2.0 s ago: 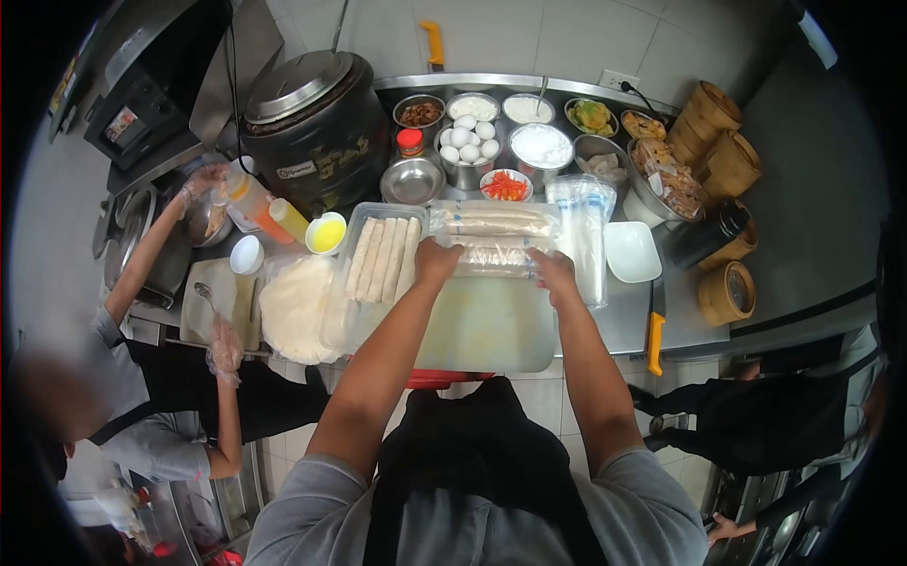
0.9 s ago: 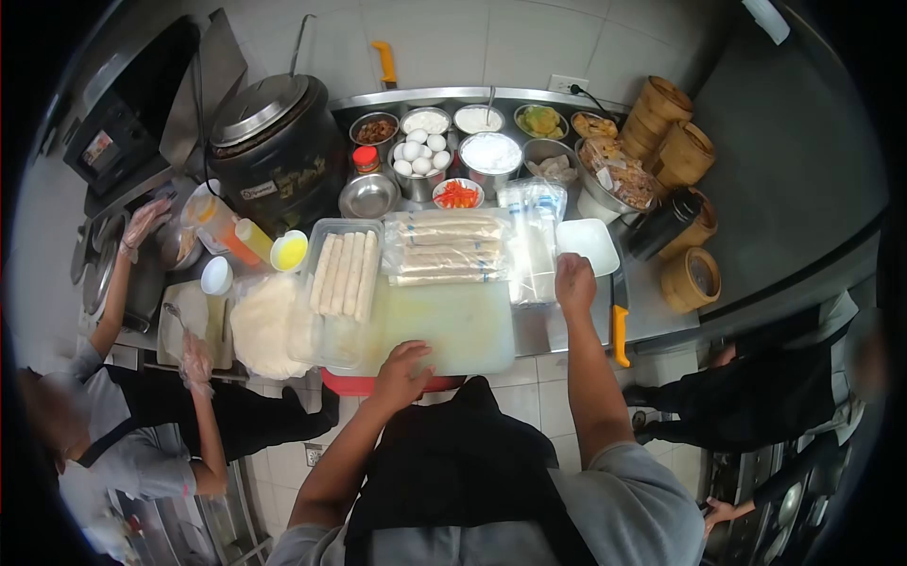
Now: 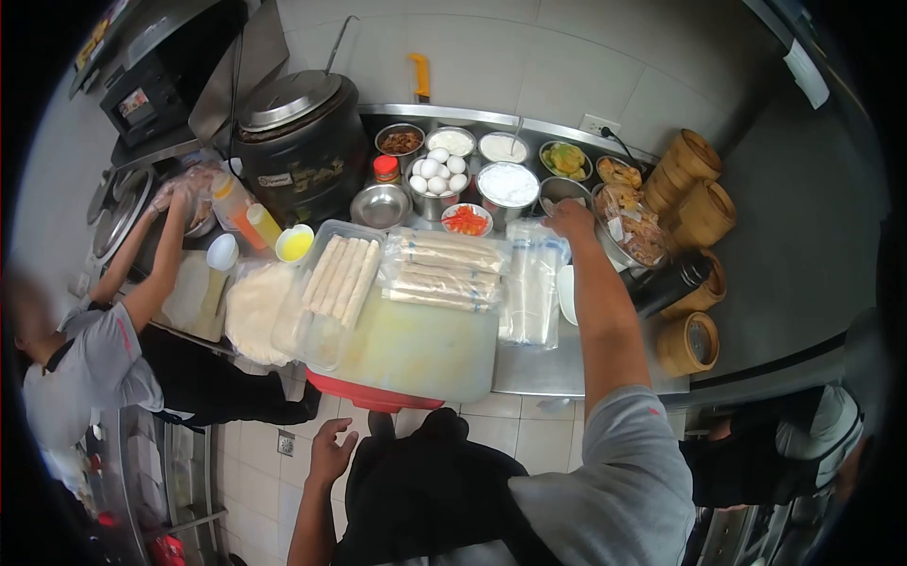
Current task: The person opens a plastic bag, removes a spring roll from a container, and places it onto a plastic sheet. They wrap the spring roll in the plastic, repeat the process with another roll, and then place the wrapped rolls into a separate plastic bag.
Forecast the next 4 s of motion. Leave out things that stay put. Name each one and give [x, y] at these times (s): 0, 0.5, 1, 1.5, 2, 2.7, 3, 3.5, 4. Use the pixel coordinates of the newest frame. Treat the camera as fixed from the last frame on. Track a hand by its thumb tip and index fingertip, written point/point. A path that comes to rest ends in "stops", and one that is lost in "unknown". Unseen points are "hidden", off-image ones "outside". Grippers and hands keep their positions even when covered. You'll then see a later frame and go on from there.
clear plastic bag with blue print: [534, 280] [538, 264] [556, 252] [521, 272] [419, 409] [420, 387] [407, 411] [432, 365] [435, 322]
left hand: [355, 432]/[348, 418] [360, 435]/[354, 422] [369, 435]/[363, 421] [446, 371]/[422, 301] [400, 343]/[403, 337] [325, 349]/[324, 349] [325, 340]/[325, 340] [373, 329]/[369, 328] [419, 240]/[421, 215]
right hand: [555, 212]/[558, 214] [569, 185]/[567, 190] [612, 155]/[611, 157] [442, 335]/[440, 314] [437, 358]/[451, 340] [506, 332]/[511, 329] [496, 390]/[499, 385] [521, 343]/[522, 341] [469, 393]/[473, 394]

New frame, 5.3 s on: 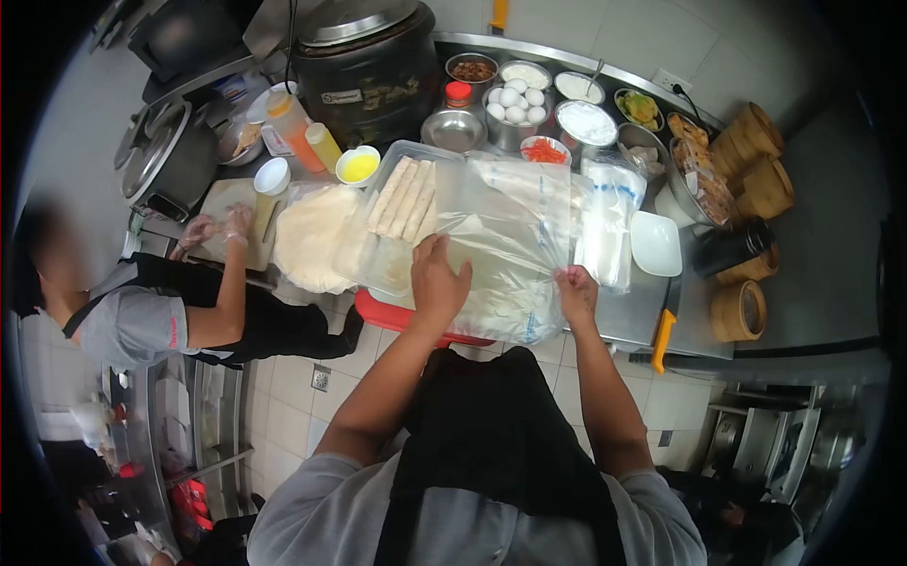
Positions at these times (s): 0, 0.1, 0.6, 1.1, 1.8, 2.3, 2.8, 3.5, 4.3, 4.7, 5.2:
pale uncooked spring roll: [415, 200] [415, 200] [415, 200] [415, 200] [415, 200] [415, 200] [415, 200] [415, 200] [430, 197] [424, 207] [468, 256]
left hand: [466, 259]/[445, 233] [467, 262]/[447, 237] [499, 296]/[492, 264] [492, 321]/[486, 291] [446, 331]/[437, 307] [436, 320]/[442, 308] [434, 303]/[430, 292] [425, 213]/[411, 210] [428, 212]/[414, 210] [420, 219]/[420, 216] [467, 297]/[471, 251]
right hand: [555, 266]/[558, 269] [552, 269]/[555, 273] [566, 246]/[583, 237] [546, 163]/[552, 160] [559, 301]/[579, 289] [552, 341]/[554, 339] [532, 309]/[540, 298] [517, 318]/[523, 313] [541, 319]/[544, 317] [529, 306]/[532, 302] [483, 266]/[484, 252]

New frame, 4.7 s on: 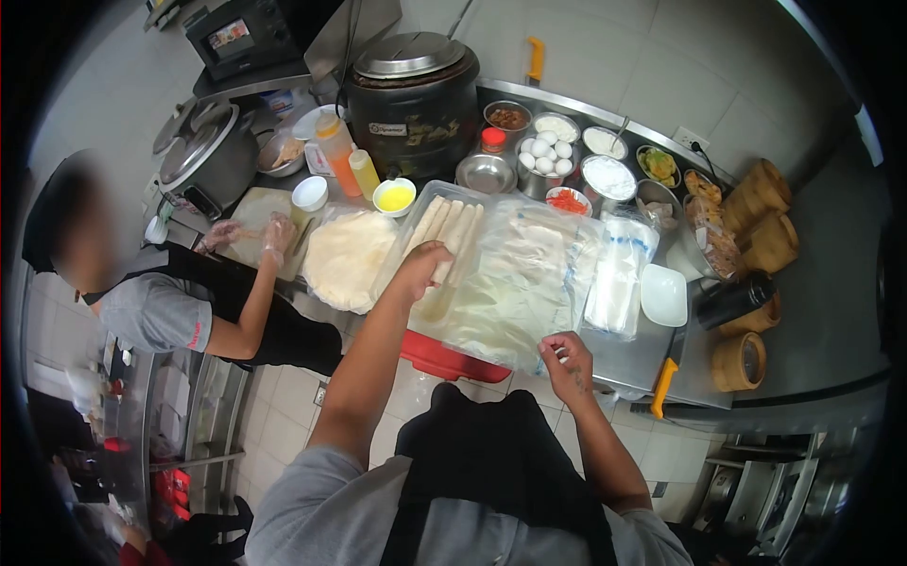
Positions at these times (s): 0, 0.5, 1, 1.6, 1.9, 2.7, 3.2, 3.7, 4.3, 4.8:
pale uncooked spring roll: [455, 243] [493, 290] [504, 303] [508, 338] [519, 356] [511, 341] stops
left hand: [450, 254]/[449, 251] [488, 327]/[496, 287] [496, 338]/[504, 302] [489, 357]/[494, 338] [503, 367]/[506, 352] [482, 336]/[491, 325] [482, 311]/[492, 305] [478, 360]/[488, 347] [488, 335]/[497, 318] [482, 330]/[492, 317]
right hand: [542, 343]/[545, 339] [507, 299]/[509, 287] [513, 319]/[515, 314] [578, 416]/[582, 382] [541, 375]/[542, 343] [537, 353]/[538, 339] [548, 346]/[552, 332] [556, 377]/[561, 361] [548, 373]/[550, 362] [548, 353]/[550, 335]

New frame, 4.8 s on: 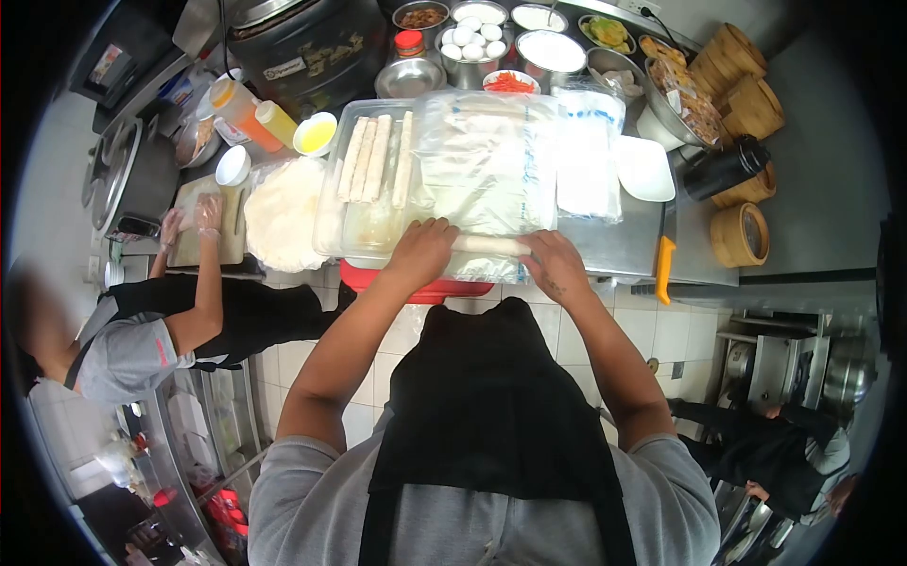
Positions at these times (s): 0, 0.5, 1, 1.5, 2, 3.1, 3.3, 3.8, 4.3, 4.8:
clear plastic bag with blue print: [485, 184] [485, 183] [486, 173] [487, 168] [488, 167] [482, 164] [485, 168] [488, 172] [476, 174] [478, 171]
left hand: [444, 247]/[452, 230] [446, 274]/[451, 252] [445, 241]/[444, 240] [449, 217]/[447, 216] [447, 210]/[446, 208] [456, 237]/[459, 219] [458, 241]/[461, 224] [456, 249]/[455, 234] [449, 245]/[449, 233] [451, 238]/[452, 235]
right hand: [526, 255]/[524, 235] [526, 284]/[527, 274] [532, 253]/[535, 248] [535, 224]/[539, 223] [539, 218]/[546, 213] [504, 239]/[497, 221] [505, 242]/[500, 225] [517, 250]/[516, 233] [505, 229]/[507, 203] [389, 193]/[383, 197]

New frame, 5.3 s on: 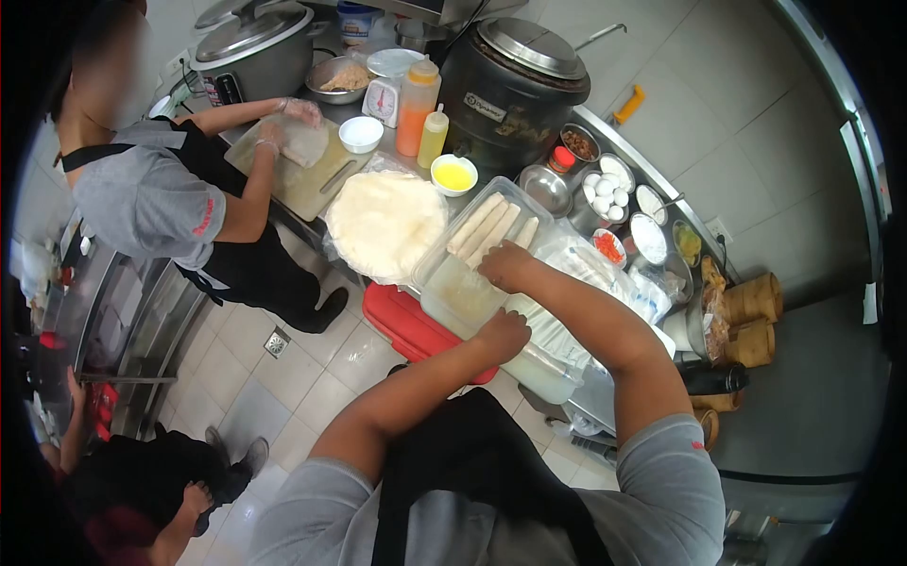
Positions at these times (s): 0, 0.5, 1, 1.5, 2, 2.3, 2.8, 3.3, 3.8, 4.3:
pale uncooked spring roll: [520, 243] [514, 248] [593, 195] [570, 321] [545, 332] [541, 334] [548, 341] [554, 344] stops
left hand: [514, 336]/[514, 332] [514, 337]/[516, 332] [518, 340]/[517, 332] [509, 341]/[530, 309] [509, 343]/[537, 291] [518, 336]/[538, 317] stops
right hand: [493, 272]/[489, 273] [510, 254]/[501, 255] [633, 182]/[635, 169] [575, 334]/[578, 315] [546, 339]/[544, 320] [543, 339]/[540, 321] [572, 347]/[571, 332] [591, 363]/[590, 350] [591, 378]/[581, 370] [617, 380]/[620, 373]

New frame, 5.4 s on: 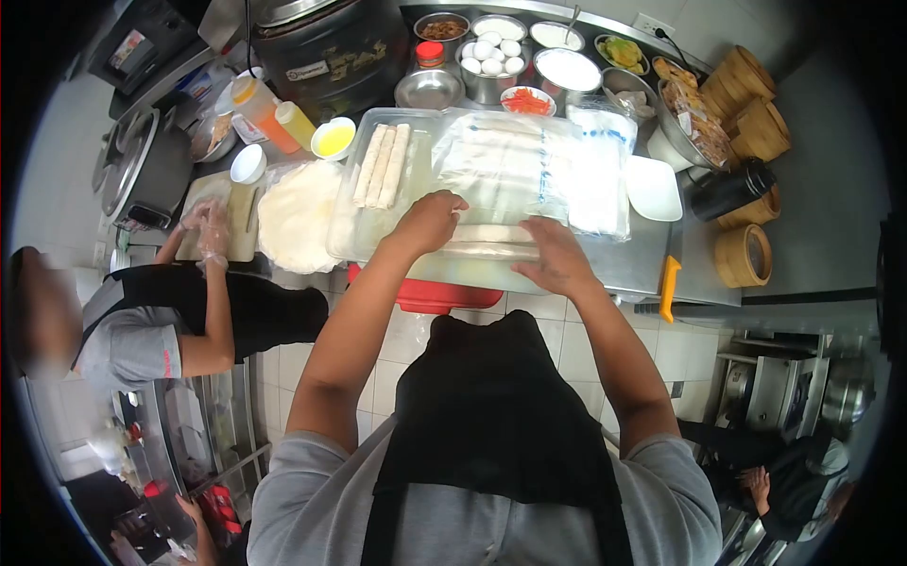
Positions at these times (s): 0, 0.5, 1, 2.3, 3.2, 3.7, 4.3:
clear plastic bag with blue print: [500, 180] [505, 181] [504, 181] [501, 190] [503, 200] [501, 203] [500, 194]
pale uncooked spring roll: [486, 249] [497, 251] [499, 251] [503, 263] [506, 275] [502, 272] [504, 254]
pale uncooked spring roll: [489, 233] [503, 234] [502, 234] [503, 253] [508, 265] [502, 262] [504, 245]
left hand: [454, 210]/[463, 204] [462, 233]/[468, 221] [464, 241]/[473, 222] [474, 270]/[486, 241] [477, 274]/[487, 257] [480, 279]/[491, 252] [482, 256]/[485, 237]
right hand: [518, 260]/[523, 221] [558, 227]/[552, 213] [527, 260]/[526, 221] [525, 274]/[519, 240] [519, 280]/[514, 250] [515, 279]/[509, 254] [511, 250]/[513, 235]

